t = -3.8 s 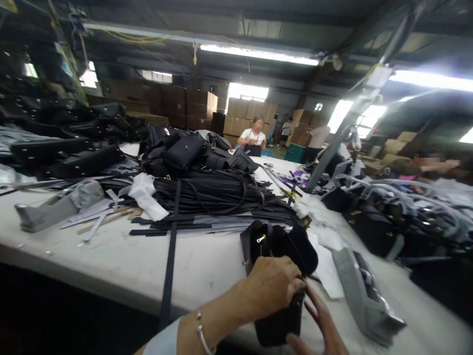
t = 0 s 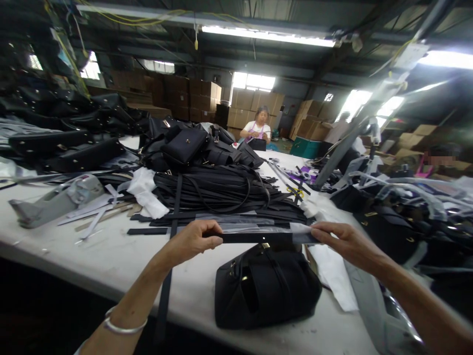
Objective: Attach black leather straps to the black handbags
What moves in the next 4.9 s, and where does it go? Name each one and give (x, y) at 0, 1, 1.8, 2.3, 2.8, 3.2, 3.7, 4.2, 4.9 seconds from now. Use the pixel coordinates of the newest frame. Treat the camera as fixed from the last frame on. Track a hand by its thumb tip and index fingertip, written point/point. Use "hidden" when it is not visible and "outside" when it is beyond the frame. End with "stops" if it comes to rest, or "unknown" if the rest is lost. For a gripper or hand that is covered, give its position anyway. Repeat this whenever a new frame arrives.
black leather handbag: (267, 286) (267, 286) (267, 286) (267, 286) (259, 292) (256, 294) (253, 298) (257, 293) (261, 296)
black leather strap with clear plastic wrap: (299, 234) (292, 249) (292, 240) (284, 247) (284, 257) (285, 265) (282, 267) (281, 264) (286, 266)
left hand: (221, 241)/(220, 241) (224, 269)/(234, 273) (232, 245)/(231, 255) (230, 251)/(234, 254) (236, 273)/(233, 249) (242, 279)/(242, 262) (235, 272)/(239, 265) (237, 290)/(235, 260) (243, 286)/(242, 263)
right hand: (311, 233)/(308, 238) (288, 243)/(294, 253) (268, 238)/(273, 239) (253, 249)/(255, 253) (252, 258)/(250, 267) (252, 282)/(237, 264) (245, 272)/(235, 266) (247, 267)/(245, 270) (251, 269)/(251, 276)

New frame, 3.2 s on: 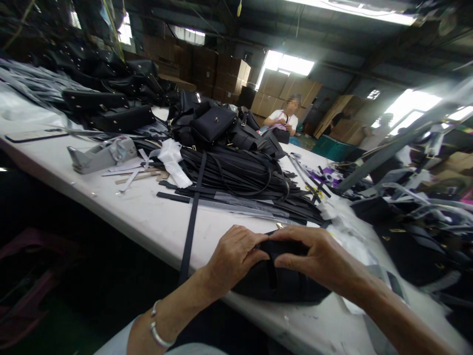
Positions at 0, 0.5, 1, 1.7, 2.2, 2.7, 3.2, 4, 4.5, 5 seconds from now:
black leather strap with clear plastic wrap: (318, 252) (315, 253) (311, 251) (313, 254) (316, 254) (317, 253) (321, 255) (323, 264) (324, 264) (330, 264)
left hand: (270, 255)/(270, 240) (265, 247)/(267, 243) (259, 263)/(260, 238) (265, 261)/(265, 242) (266, 261)/(269, 250) (266, 260)/(269, 251) (272, 266)/(274, 259) (270, 259)/(272, 253) (274, 265)/(274, 260) (263, 257)/(270, 257)
right hand: (279, 259)/(267, 241) (273, 250)/(264, 242) (273, 246)/(271, 249) (276, 249)/(273, 255) (277, 250)/(275, 256) (274, 251)/(275, 256) (277, 258)/(277, 263) (278, 254)/(276, 257) (277, 259)/(279, 266) (278, 255)/(273, 249)

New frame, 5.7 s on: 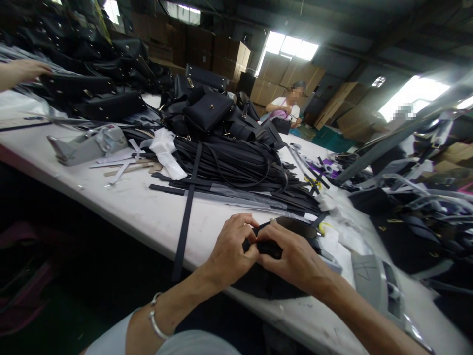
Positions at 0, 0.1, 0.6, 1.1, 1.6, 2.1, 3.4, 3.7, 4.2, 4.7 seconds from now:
black leather strap with clear plastic wrap: (329, 263) (326, 261) (319, 256) (313, 251) (312, 251) (317, 255) (318, 255) (317, 254) stops
left hand: (249, 245)/(256, 243) (245, 244)/(253, 244) (245, 249)/(247, 253) (217, 252)/(218, 256) (193, 255)/(196, 257) (252, 253)/(256, 251) (252, 246)/(254, 252) (250, 247)/(253, 252) (251, 247)/(251, 253) (249, 247)/(247, 246)

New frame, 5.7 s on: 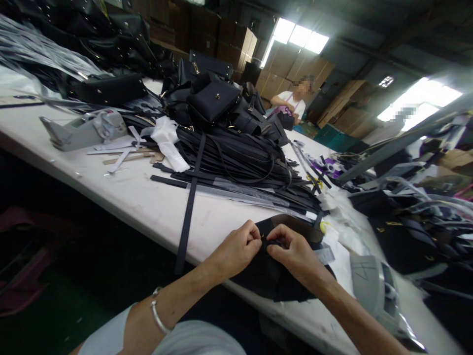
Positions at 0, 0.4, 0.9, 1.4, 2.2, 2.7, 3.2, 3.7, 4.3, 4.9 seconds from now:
black leather handbag: (277, 261) (278, 262) (279, 262) (279, 262) (285, 258) (278, 257) (260, 242) (279, 255) (279, 255) (273, 248)
black leather strap with clear plastic wrap: (322, 255) (322, 254) (321, 253) (325, 257) (306, 248) (295, 233) (304, 237) (327, 203) (341, 153) (346, 155)
left hand: (259, 243)/(260, 243) (259, 243)/(261, 242) (259, 241)/(261, 238) (260, 242)/(262, 236) (265, 279)/(274, 255) (245, 223)/(260, 211) (243, 191)/(256, 183) (340, 334)/(329, 329) (324, 226)/(331, 234) (282, 244)/(291, 235)
right hand: (272, 247)/(269, 242) (272, 246)/(270, 242) (271, 247)/(272, 244) (271, 249)/(271, 244) (313, 215)/(299, 206) (316, 274)/(306, 261) (313, 261)/(297, 282) (333, 196)/(307, 200) (290, 312)/(273, 312) (308, 233)/(302, 233)

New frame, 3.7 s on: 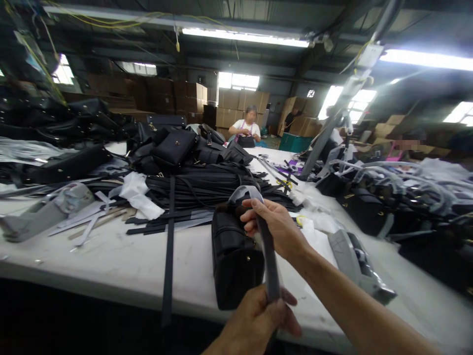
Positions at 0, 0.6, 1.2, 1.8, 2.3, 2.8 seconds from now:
black leather handbag: (236, 256) (236, 256) (242, 255) (244, 251) (245, 252) (243, 257)
black leather strap with clear plastic wrap: (256, 202) (250, 166) (268, 163) (268, 163) (274, 161) (267, 163)
left hand: (288, 299)/(294, 305) (252, 219)/(265, 224) (251, 249)/(256, 238) (262, 246)/(255, 222) (269, 240)/(267, 226) (264, 237)/(267, 227)
right hand: (251, 197)/(245, 204) (248, 299)/(245, 311) (265, 231)/(265, 233) (271, 225)/(269, 228) (288, 208)/(289, 210) (284, 216)/(286, 219)

